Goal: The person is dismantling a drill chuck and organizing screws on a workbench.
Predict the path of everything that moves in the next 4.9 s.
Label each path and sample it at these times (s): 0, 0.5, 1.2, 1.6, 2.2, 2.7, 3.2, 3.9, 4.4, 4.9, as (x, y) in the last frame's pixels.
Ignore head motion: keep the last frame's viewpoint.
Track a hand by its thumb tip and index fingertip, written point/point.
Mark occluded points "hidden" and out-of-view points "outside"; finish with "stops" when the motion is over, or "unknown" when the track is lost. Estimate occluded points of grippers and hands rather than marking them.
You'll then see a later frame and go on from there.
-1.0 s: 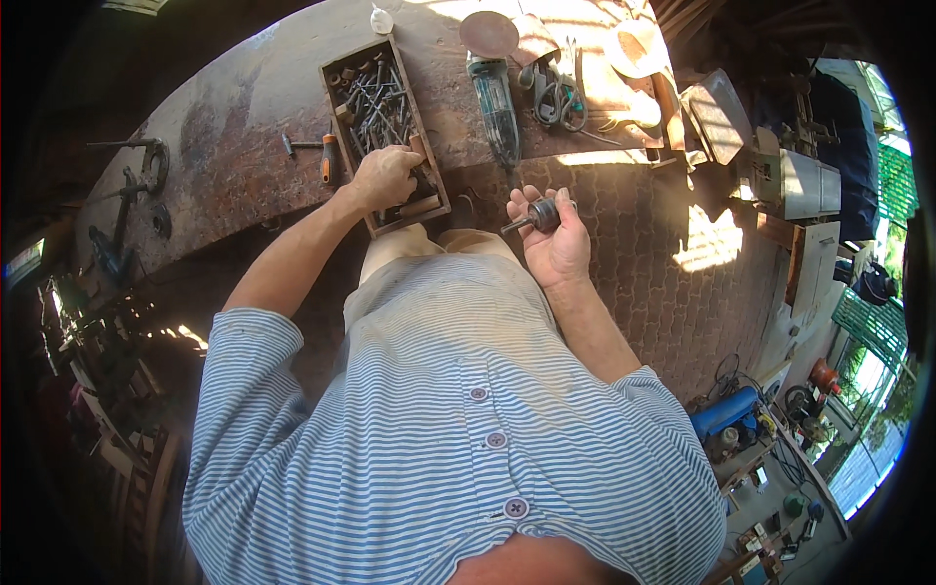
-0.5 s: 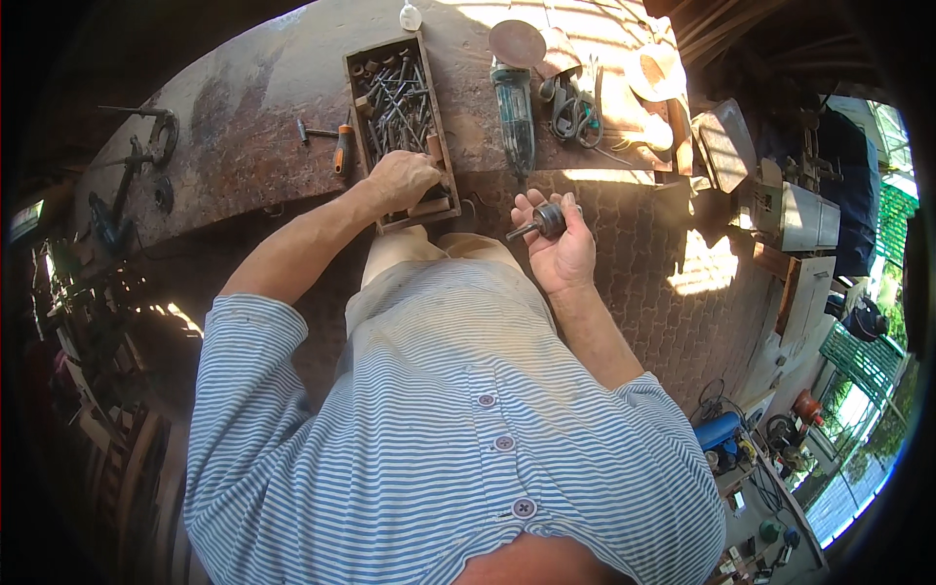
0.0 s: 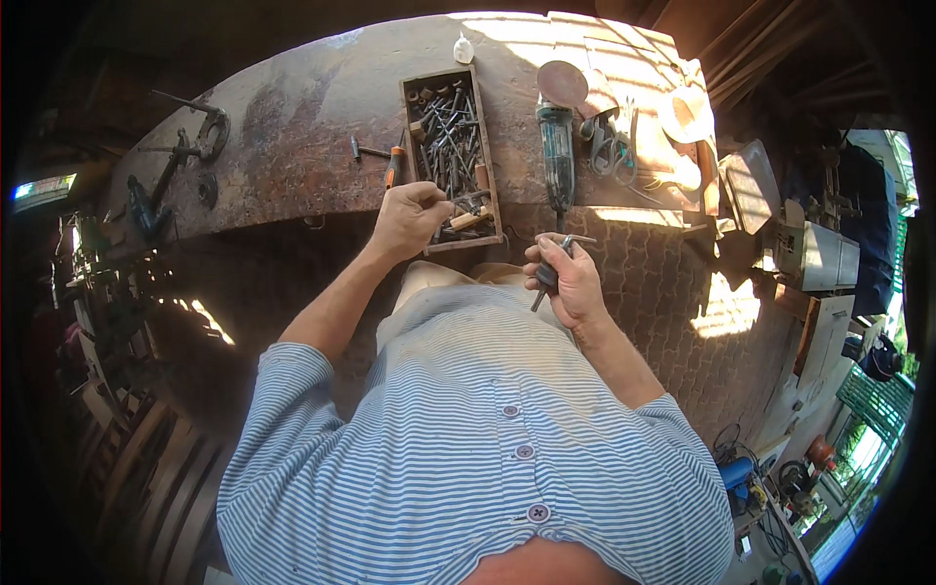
drill chuck with bent metal rod: (548, 273) (452, 298) (375, 354) (340, 344) (338, 324) (347, 319) (336, 305) (280, 303) (326, 269) (336, 258)
T-shaped metal chuck key: hidden (406, 306) (342, 359) (320, 342) (318, 320) (310, 322) (328, 309) (249, 341) (313, 309) (308, 294)
left hand: (449, 208)/(446, 210) (401, 332)/(394, 312) (346, 369)/(336, 365) (317, 349)/(307, 344) (315, 328)/(302, 326) (312, 329)/(299, 332) (314, 310)/(302, 305) (253, 322)/(255, 271) (315, 318)/(294, 296) (308, 307)/(294, 306)
right hand: (546, 240)/(541, 239) (428, 310)/(432, 298) (369, 313)/(350, 331) (326, 304)/(316, 314) (318, 286)/(312, 299) (328, 279)/(321, 298) (313, 269)/(313, 285) (265, 308)/(274, 303) (303, 278)/(311, 265) (309, 263)/(320, 259)

